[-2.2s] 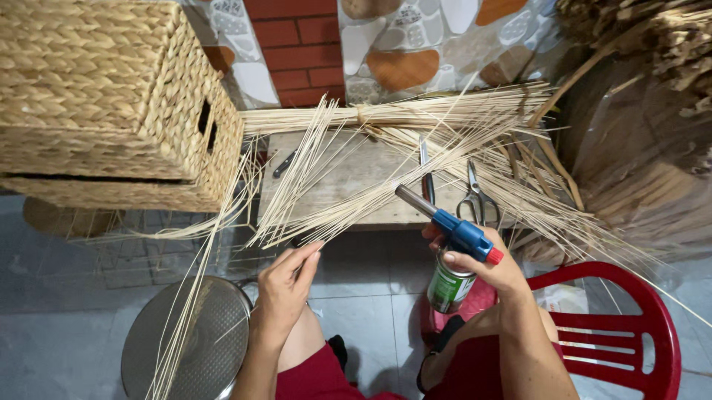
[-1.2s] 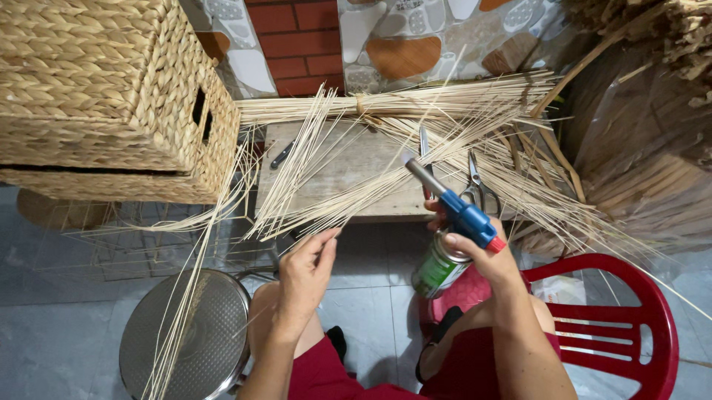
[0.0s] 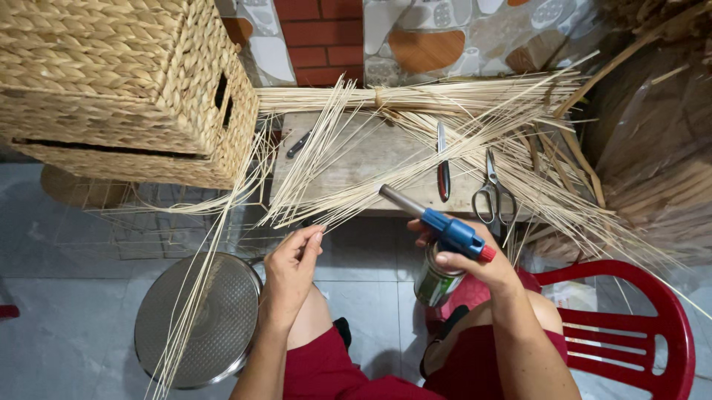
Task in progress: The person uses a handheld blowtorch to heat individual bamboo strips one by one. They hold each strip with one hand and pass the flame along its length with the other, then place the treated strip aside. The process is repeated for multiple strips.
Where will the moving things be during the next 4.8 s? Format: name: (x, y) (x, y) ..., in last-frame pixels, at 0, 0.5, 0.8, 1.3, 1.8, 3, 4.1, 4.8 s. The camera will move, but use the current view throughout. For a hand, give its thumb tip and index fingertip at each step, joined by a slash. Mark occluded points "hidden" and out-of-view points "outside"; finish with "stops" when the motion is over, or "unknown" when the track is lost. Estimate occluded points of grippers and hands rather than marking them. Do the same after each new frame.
blue blowtorch on green gas canister: (449, 243) (461, 229) (460, 231) (440, 240) (439, 227) (433, 246) (424, 230) (437, 244)
thin bamboo strip: (417, 173) (403, 175) (416, 167) (412, 150) (477, 156) (396, 147) (440, 158) (379, 148)
left hand: (319, 235)/(321, 223) (322, 237)/(324, 225) (324, 237)/(326, 226) (345, 229)/(348, 220) (375, 248)/(378, 236) (328, 230)/(330, 222) (367, 248)/(373, 241) (331, 226)/(334, 216)
right hand: (440, 262)/(423, 222) (448, 239)/(439, 209) (447, 243)/(436, 209) (430, 254)/(418, 216) (427, 237)/(418, 206) (418, 262)/(405, 224) (417, 243)/(405, 211) (427, 261)/(411, 223)

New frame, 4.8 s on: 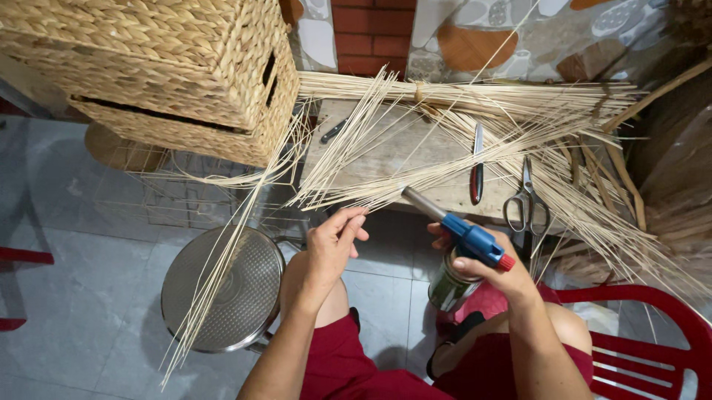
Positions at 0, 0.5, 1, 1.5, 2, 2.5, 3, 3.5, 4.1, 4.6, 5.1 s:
blue blowtorch on green gas canister: (468, 250) (462, 249) (459, 254) (479, 234) (488, 224) (513, 224) (553, 233) (555, 232) (563, 228) (560, 230) (569, 226)
thin bamboo strip: (421, 146) (422, 152) (419, 154) (298, 187) (249, 214) hidden hidden hidden hidden hidden hidden
thin bamboo strip: hidden hidden hidden hidden hidden hidden hidden hidden (469, 128) (433, 170) (420, 193)
left hand: (361, 218)/(365, 208) (363, 218)/(366, 208) (360, 221)/(363, 211) (232, 273)/(232, 263) (168, 343)/(169, 338) (181, 326)/(165, 311) (379, 205)/(380, 197) (443, 189)/(440, 180) (442, 139)/(442, 134) (356, 206)/(356, 194) (326, 246)/(325, 230)
right hand: (456, 266)/(443, 225) (450, 262)/(439, 225) (441, 272)/(428, 237) (466, 243)/(459, 207) (476, 229)/(468, 196) (497, 225)/(497, 191) (531, 228)/(538, 205) (531, 230)/(540, 205) (542, 220)/(553, 197) (542, 224)/(547, 194) (555, 220)/(557, 192)

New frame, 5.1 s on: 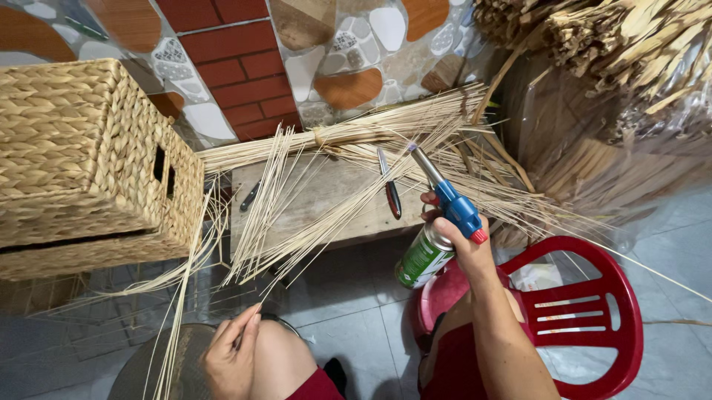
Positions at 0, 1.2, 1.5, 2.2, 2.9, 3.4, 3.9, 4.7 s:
blue blowtorch on green gas canister: (451, 222) (432, 236) (424, 240) (404, 254) (388, 267) (377, 279) (374, 280) (380, 265)
thin bamboo strip: (332, 233) (329, 232) (329, 231) (316, 230) (319, 226) (323, 217) (329, 213) (346, 204)
left hand: (257, 316)/(251, 302) (255, 319)/(250, 304) (255, 319)/(249, 305) (252, 318)/(245, 302) (258, 303)/(254, 289) (264, 286)/(261, 274) (273, 276)/(271, 265) (300, 277)/(301, 265)
right hand: (437, 222)/(433, 197) (416, 236)/(411, 214) (407, 244)/(401, 219) (389, 262)/(380, 237) (374, 283)/(364, 249) (363, 298)/(351, 264) (361, 300)/(348, 269) (371, 279)/(359, 241)

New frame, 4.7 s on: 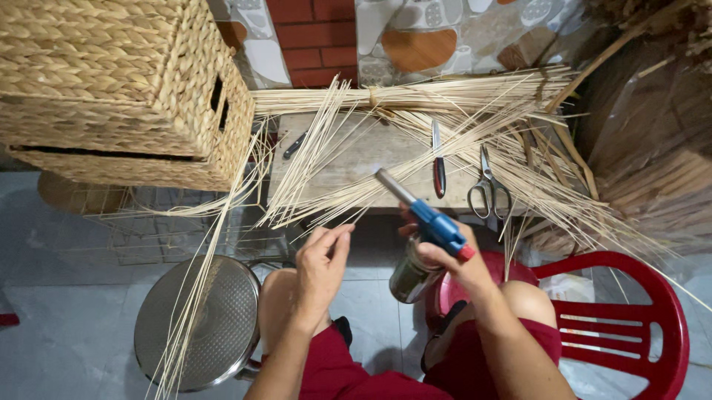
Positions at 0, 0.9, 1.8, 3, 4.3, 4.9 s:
blue blowtorch on green gas canister: (432, 239) (448, 236) (459, 230) (424, 242) (427, 258) (451, 232)
thin bamboo strip: (407, 169) (379, 170) (385, 165) (458, 151) (374, 152) (387, 155)
left hand: (347, 234)/(348, 223) (323, 254)/(324, 242) (325, 248)/(326, 234) (382, 244)/(386, 233) (327, 244)/(330, 227) (331, 252)/(335, 234)
right hand: (420, 251)/(412, 210) (434, 245)/(425, 213) (445, 237)/(439, 205) (412, 259)/(403, 217) (410, 279)/(394, 244) (438, 240)/(430, 208)

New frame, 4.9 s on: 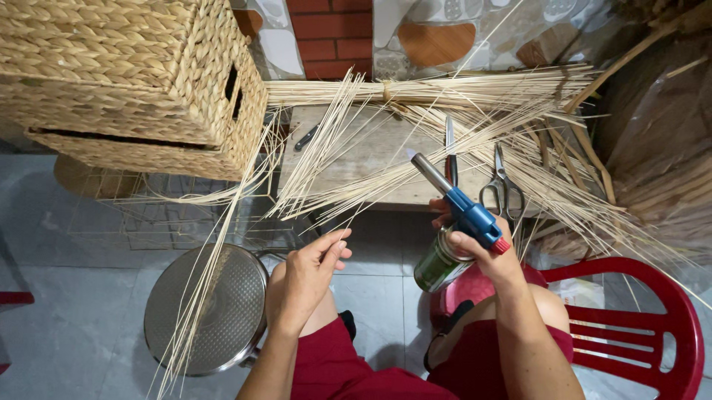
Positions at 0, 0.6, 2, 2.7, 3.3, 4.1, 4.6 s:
blue blowtorch on green gas canister: (464, 230) (432, 244) (434, 257) (456, 224) (477, 206) (515, 228) (534, 237)
thin bamboo strip: (400, 150) (450, 160) (405, 147) (383, 160) (230, 218) hidden hidden
left hand: (341, 246)/(345, 228) (380, 248)/(384, 235) (342, 217)/(344, 208) (319, 234)/(323, 225) (178, 337)/(176, 329) (241, 263)/(237, 251) (410, 177)/(411, 170)
right hand: (450, 238)/(443, 206) (416, 259)/(408, 218) (417, 277)/(403, 240) (445, 227)/(440, 200) (465, 210)/(464, 184) (498, 219)/(506, 197) (515, 230)/(525, 208)

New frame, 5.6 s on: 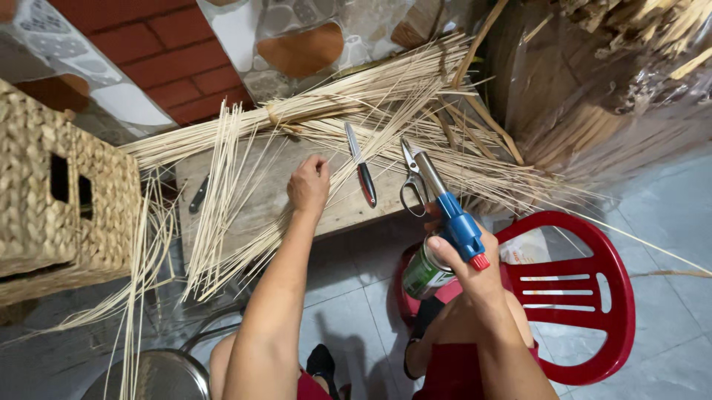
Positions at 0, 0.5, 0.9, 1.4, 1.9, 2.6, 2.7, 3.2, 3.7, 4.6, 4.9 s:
blue blowtorch on green gas canister: (451, 239) (443, 238) (402, 266) (376, 279) (395, 257) (428, 235) (430, 235) (427, 242) (408, 261) (378, 298) (371, 306)
pair of thin bamboo strips: (329, 159) (315, 169) (298, 219) (291, 243) (302, 260) (319, 270) (321, 271) (319, 268) (305, 265) (296, 261) (293, 254)
left hand: (326, 163)/(324, 162) (300, 184)/(300, 177) (256, 273)/(257, 261) (255, 302)/(254, 293) (260, 322)/(260, 313) (268, 337)/(267, 327) (268, 337)/(268, 329) (267, 335)/(268, 325) (255, 333)/(253, 324) (257, 312)/(255, 301) (258, 304)/(256, 294)
right hand: (431, 242)/(435, 213) (421, 243)/(425, 210) (380, 277)/(378, 234) (356, 292)/(347, 256) (374, 265)/(373, 231) (409, 235)/(409, 207) (413, 237)/(414, 205) (408, 241)/(406, 210) (389, 268)/(383, 234) (360, 320)/(344, 283) (354, 329)/(339, 291)

